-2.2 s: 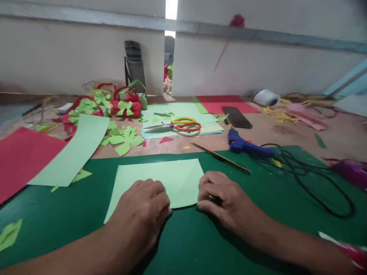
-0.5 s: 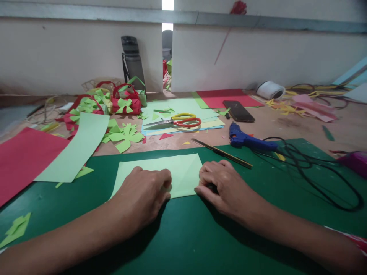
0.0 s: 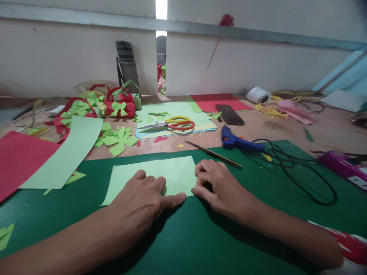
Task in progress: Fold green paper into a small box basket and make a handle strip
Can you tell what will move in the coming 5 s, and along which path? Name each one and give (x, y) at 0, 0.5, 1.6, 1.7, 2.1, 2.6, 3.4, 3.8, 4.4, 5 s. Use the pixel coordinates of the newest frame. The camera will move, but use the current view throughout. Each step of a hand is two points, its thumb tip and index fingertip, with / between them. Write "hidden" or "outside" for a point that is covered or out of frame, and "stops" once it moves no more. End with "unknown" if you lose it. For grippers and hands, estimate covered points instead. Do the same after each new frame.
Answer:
left hand: (163, 198)/(187, 197) (162, 199)/(187, 197) (155, 200)/(163, 210) (155, 199)/(164, 209) (156, 199)/(162, 209) (156, 199)/(161, 209) (142, 205)/(151, 201) (128, 201)/(120, 213) (118, 200)/(108, 211) (117, 198)/(138, 181)
right hand: (195, 186)/(204, 193) (205, 182)/(212, 189) (169, 204)/(185, 199) (168, 203)/(183, 202) (184, 199)/(197, 198) (206, 194)/(220, 195) (168, 197)/(174, 198) (169, 195)/(176, 198) stops

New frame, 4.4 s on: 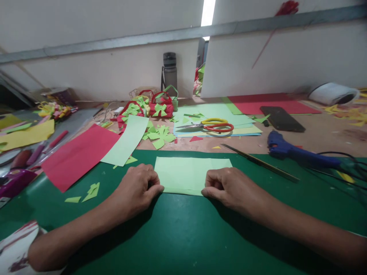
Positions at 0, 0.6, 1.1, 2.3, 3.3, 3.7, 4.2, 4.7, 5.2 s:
light green folded paper sheet: (192, 176) (192, 176) (192, 176) (198, 174) (216, 178) stops
left hand: (162, 185)/(154, 192) (160, 184)/(177, 173) (162, 185)/(193, 195) (185, 197)/(192, 193) (222, 201)/(208, 201) (211, 200)/(197, 201) (189, 198)/(171, 201) (174, 195)/(156, 200) (209, 210)/(213, 192)
right hand: (206, 190)/(213, 196) (207, 190)/(213, 195) (206, 191)/(213, 196) (212, 189)/(218, 193) (239, 195)/(245, 200) (239, 195)/(246, 201) (236, 192)/(244, 199) (236, 193)/(244, 200) (226, 190)/(231, 195)

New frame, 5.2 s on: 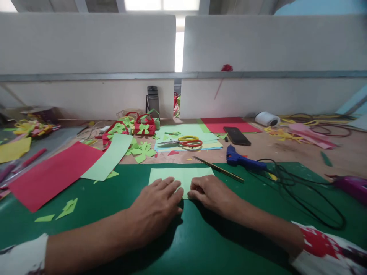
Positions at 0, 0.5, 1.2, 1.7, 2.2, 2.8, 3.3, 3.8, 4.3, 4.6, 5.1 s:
light green folded paper sheet: (182, 181) (179, 178) (167, 177) (165, 177) (170, 178) stops
left hand: (177, 208)/(181, 194) (168, 198)/(175, 189) (169, 195)/(167, 199) (172, 194)/(174, 192) (168, 204)/(170, 204) (172, 219)/(175, 208) (170, 218)/(177, 205) (169, 213)/(174, 210) (173, 230)/(178, 211) (172, 222)/(176, 212) (170, 217)/(175, 209)
right hand: (191, 191)/(196, 195) (214, 198)/(210, 201) (199, 197)/(195, 203) (196, 201)/(196, 203) (186, 198)/(181, 204) (185, 196)/(191, 205) (182, 200)/(181, 206) (185, 206)/(179, 212) (187, 207)/(182, 215) (185, 198)/(188, 210) (182, 191)/(187, 199)

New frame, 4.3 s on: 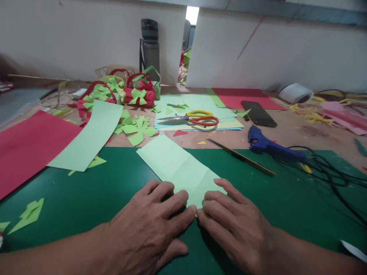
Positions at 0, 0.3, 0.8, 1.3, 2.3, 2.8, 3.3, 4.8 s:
left hand: (189, 248)/(194, 217) (187, 237)/(192, 219) (186, 233)/(190, 216) outside/(195, 214) outside/(195, 212) (188, 268)/(192, 211) (190, 272)/(194, 213) (172, 213)/(186, 214)
right hand: (213, 224)/(201, 226) (206, 204)/(210, 220) (199, 190)/(205, 200) (200, 190)/(205, 201) (202, 190)/(207, 203) (203, 190)/(208, 203) (203, 189)/(207, 202) (202, 205)/(193, 216)

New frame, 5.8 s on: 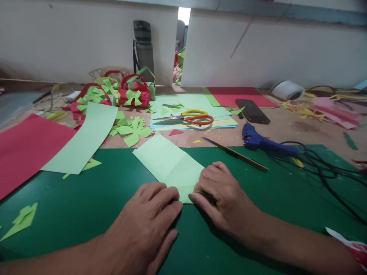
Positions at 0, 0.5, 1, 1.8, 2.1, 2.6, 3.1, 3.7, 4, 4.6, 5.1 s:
light green folded paper sheet: (175, 169) (176, 169) (175, 169) (175, 169) (175, 169) (175, 170) (176, 172) (179, 173) stops
left hand: (175, 225)/(186, 214) (184, 251)/(190, 209) (183, 253)/(190, 210) (184, 251)/(190, 209) (184, 252)/(190, 210) (184, 260)/(192, 218) (185, 266)/(192, 224) (190, 271)/(195, 230) outside/(206, 215) (180, 250)/(191, 215) outside/(187, 227)
right hand: (193, 190)/(203, 203) (193, 190)/(203, 202) (193, 190)/(202, 202) (200, 187)/(209, 200) (200, 186)/(208, 198) (201, 186)/(206, 194) (211, 203)/(195, 192) (238, 212)/(212, 204) (238, 212)/(216, 206) (240, 213)/(217, 208) (238, 205)/(218, 206)

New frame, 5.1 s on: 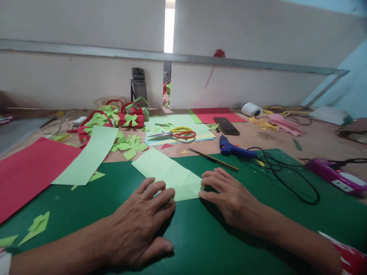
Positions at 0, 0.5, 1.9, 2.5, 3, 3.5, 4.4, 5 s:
light green folded paper sheet: (170, 175) (167, 173) (166, 175) (164, 177) (162, 184) (161, 181) (160, 187) (160, 185)
left hand: (178, 251)/(177, 215) (177, 248)/(176, 216) (186, 247)/(183, 213) (197, 258)/(195, 211) (192, 225)/(197, 217) (131, 195)/(140, 196) (152, 237)/(161, 229) (151, 222)/(154, 232)
right hand: (212, 193)/(200, 197) (181, 194)/(189, 192) (198, 190)/(207, 191) (203, 174)/(201, 181) (186, 172)/(181, 174) (169, 199)/(167, 197) (180, 226)/(179, 234) (180, 224)/(174, 235)

